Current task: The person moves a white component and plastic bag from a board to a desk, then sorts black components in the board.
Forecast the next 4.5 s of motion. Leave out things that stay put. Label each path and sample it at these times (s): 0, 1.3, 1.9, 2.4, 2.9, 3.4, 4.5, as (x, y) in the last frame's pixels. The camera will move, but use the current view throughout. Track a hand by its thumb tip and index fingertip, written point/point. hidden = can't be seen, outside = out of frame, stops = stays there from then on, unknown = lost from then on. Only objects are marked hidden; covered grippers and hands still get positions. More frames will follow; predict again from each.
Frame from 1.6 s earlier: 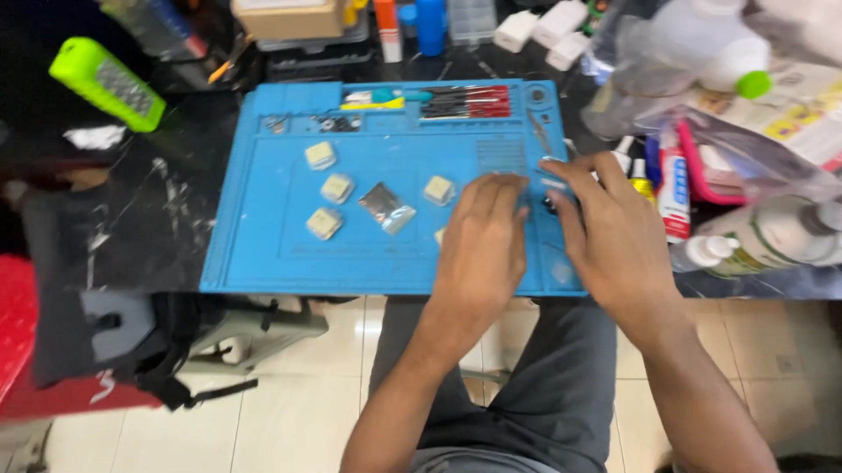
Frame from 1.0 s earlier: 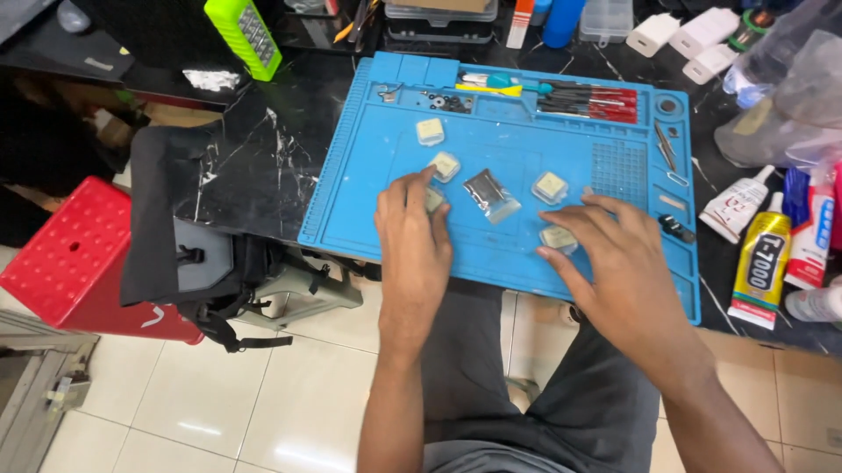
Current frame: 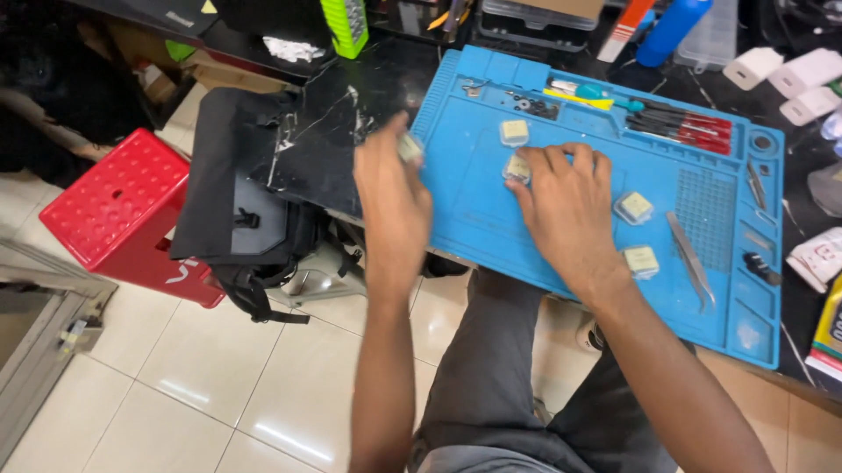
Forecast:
white component in clear case: (410, 148) (395, 64) stops
white component in clear case: (517, 168) hidden (421, 69) stops
white component in clear case: (513, 131) (513, 131) (503, 129) (388, 95) (384, 89) (385, 89) (392, 84)
white component in clear case: (634, 208) (634, 208) (629, 208) (482, 121) (408, 95) (402, 94) (416, 89)
left hand: (410, 165)/(405, 121) (432, 82)/(437, 60) (494, 148)/(511, 102) (369, 118)/(389, 65) (375, 106)/(384, 80) (372, 106)/(381, 75) (471, 134)/(478, 99)
right hand: (514, 186)/(524, 156) (553, 159)/(566, 140) (630, 225)/(627, 197) (481, 130)/(476, 112) (405, 90)/(400, 81) (388, 117)/(392, 82) (494, 132)/(506, 101)

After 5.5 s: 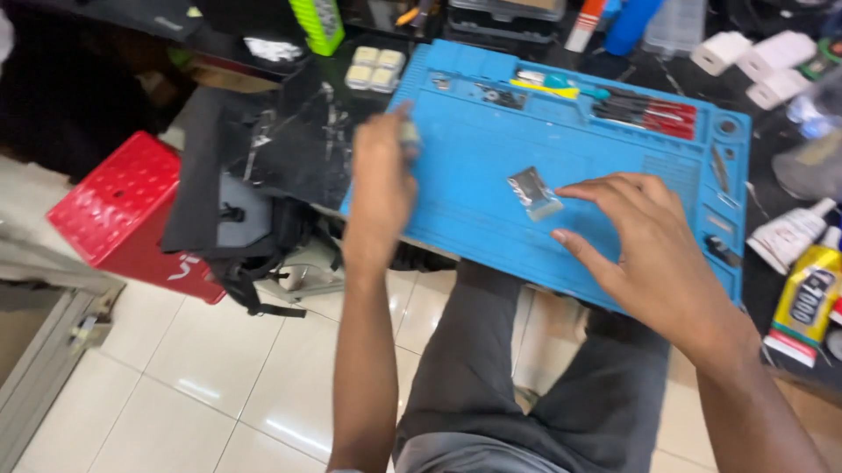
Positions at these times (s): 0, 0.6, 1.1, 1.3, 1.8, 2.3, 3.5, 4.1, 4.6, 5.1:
white component in clear case: (409, 137) (348, 98) stops
small plastic bag: (534, 193) (534, 193) (534, 193) (534, 193) (534, 193) (542, 197) (380, 176) (339, 152) (344, 154) (312, 132)
left hand: (388, 178)/(411, 102) (332, 117)/(318, 54) (422, 225)/(448, 161) (606, 306)/(605, 231) (668, 287)/(691, 220) (568, 212)/(534, 148) (351, 176)/(361, 171) (315, 159)/(323, 148) (306, 142)/(311, 136) (273, 128)/(281, 120)
right hand: (556, 238)/(557, 194) (411, 165)/(410, 127) (500, 155)/(492, 147) (586, 206)/(611, 159) (638, 190)/(662, 139) (651, 265)/(663, 227) (372, 202)/(373, 148) (330, 160)/(322, 141) (323, 136)/(323, 135) (308, 109)/(322, 104)

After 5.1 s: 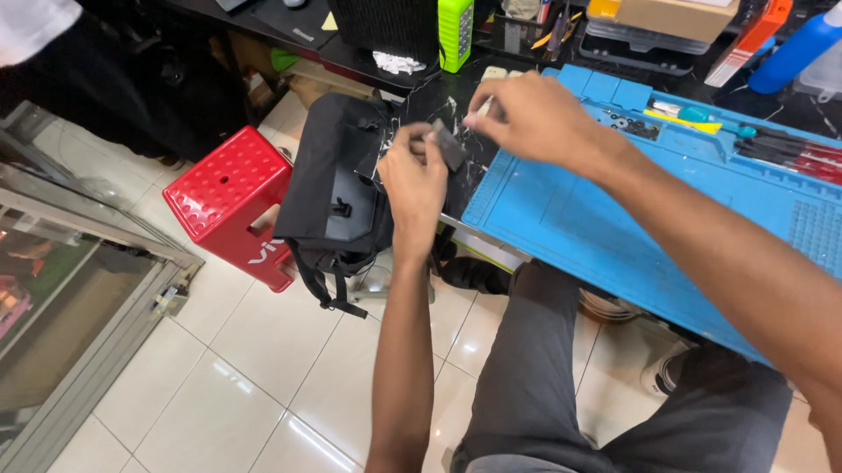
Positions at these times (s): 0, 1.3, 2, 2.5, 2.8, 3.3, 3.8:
small plastic bag: (447, 145) (453, 111) stops
bunch of small black components: (629, 125) (629, 125) (636, 121) (641, 123) (644, 124) (649, 125) (654, 125)
left hand: (429, 138)/(435, 131) (598, 125)/(599, 116) (611, 104)/(603, 106) (604, 138)/(603, 120) (603, 142)/(610, 122) (605, 141)/(626, 121) (617, 120)/(626, 106)
right hand: (466, 123)/(475, 120) (682, 141)/(677, 126) (651, 134)/(642, 121) (662, 139)/(630, 130) (646, 135)/(636, 134) (649, 136)/(643, 133) (650, 138)/(646, 132)

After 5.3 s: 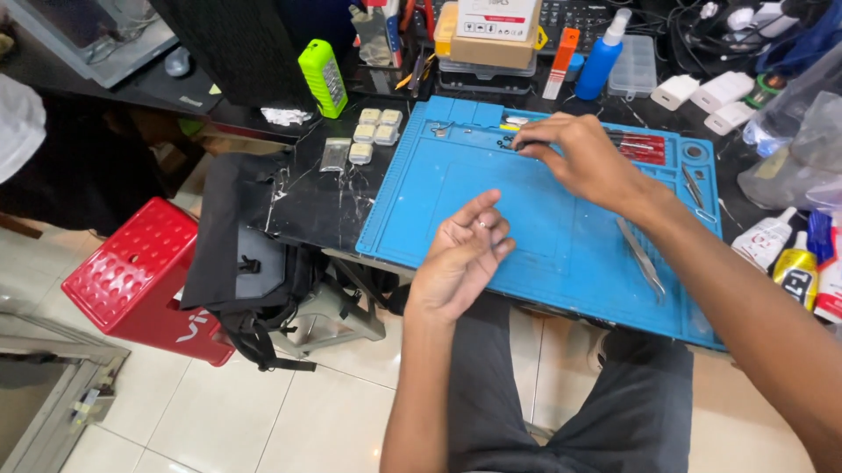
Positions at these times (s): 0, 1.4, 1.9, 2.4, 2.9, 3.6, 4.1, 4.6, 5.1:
bunch of small black components: (520, 146) (756, 199) (548, 190) (538, 192) (538, 192) (538, 192) (538, 192) (538, 192) (531, 191)
left hand: (492, 232)/(499, 193) (723, 226)/(736, 205) (503, 165)/(504, 144) (479, 135)/(484, 115) (464, 106)/(473, 88) (474, 103)/(485, 93) (423, 172)/(429, 150) (461, 173)/(460, 171) (464, 170)/(464, 174)
right hand: (520, 151)/(508, 140) (761, 200)/(766, 190) (548, 196)/(541, 188) (539, 186)/(537, 169) (497, 131)/(497, 116) (499, 90)/(499, 88) (501, 128)/(499, 124) (545, 202)/(531, 168) (533, 202)/(523, 198)

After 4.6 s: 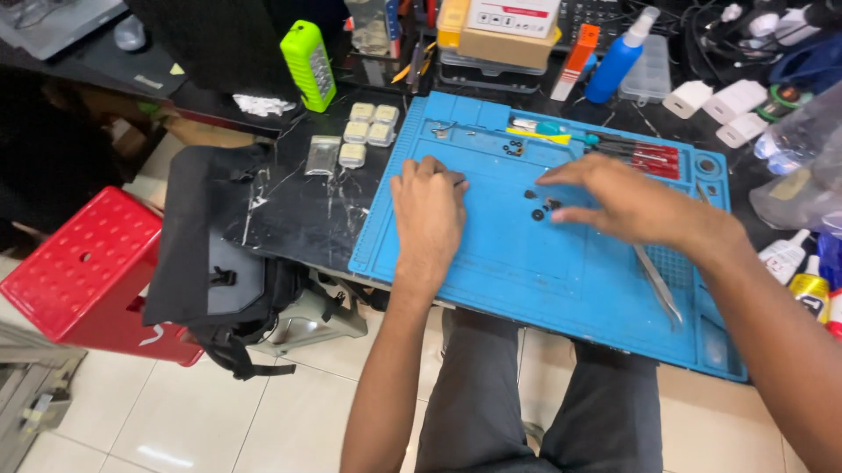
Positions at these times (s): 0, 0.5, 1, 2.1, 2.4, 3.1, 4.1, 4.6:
bunch of small black components: (541, 206) (534, 203) hidden (584, 194) (586, 206) (610, 230) (631, 235) (681, 244)
left hand: (459, 183)/(458, 181) (463, 180)/(462, 184) (502, 140)/(509, 133) (607, 223)/(613, 196) (601, 214)/(603, 197) (607, 220)/(616, 205) (662, 250)/(676, 224) (814, 275)/(817, 259)
right hand: (555, 223)/(538, 183) (541, 221)/(528, 215) (559, 218)/(548, 216) (605, 179)/(594, 161) (609, 191)/(587, 176) (646, 210)/(613, 182) (660, 240)/(644, 179) (817, 267)/(834, 206)

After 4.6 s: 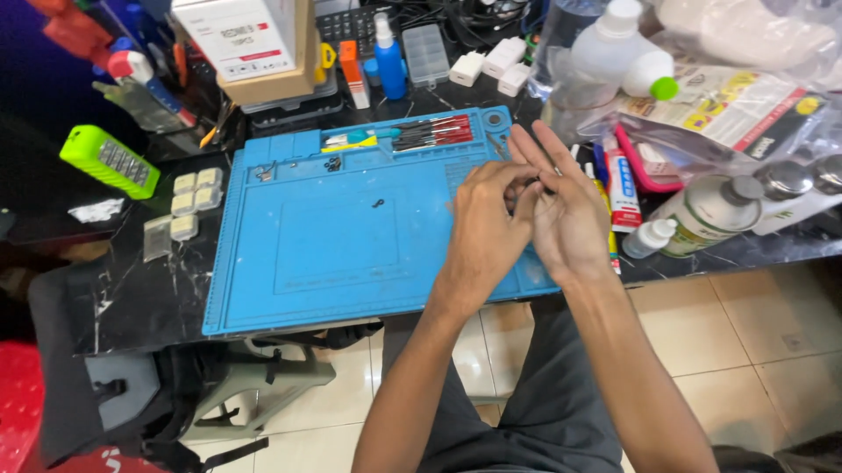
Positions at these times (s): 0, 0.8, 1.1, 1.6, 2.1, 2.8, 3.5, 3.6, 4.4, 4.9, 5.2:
bunch of small black components: (471, 197) (546, 183) (544, 187) (561, 190) (558, 183) (493, 188) (436, 213) (436, 216) (410, 202) (397, 195) (401, 183)
small black lens component: (378, 202) (378, 202) (378, 202) (378, 202) (378, 202) (378, 202) (372, 185) (373, 181) hidden hidden hidden
left hand: (541, 189)/(538, 175) (547, 183)/(546, 168) (540, 181)/(536, 167) (507, 209)/(514, 204) (509, 214)/(511, 206) (365, 215)/(367, 193) (377, 204)/(375, 187) (376, 202)/(376, 186) (376, 255)/(377, 232) (295, 206)/(294, 182) (302, 184)/(302, 169)
right hand: (539, 181)/(537, 127) (548, 170)/(542, 124) (546, 171)/(538, 126) (559, 175)/(567, 132) (557, 162)/(555, 133) (492, 170)/(477, 131) (434, 190)/(411, 153) (431, 195)/(413, 154) (372, 199)/(344, 185) (372, 177)/(365, 145) (375, 164)/(370, 129)

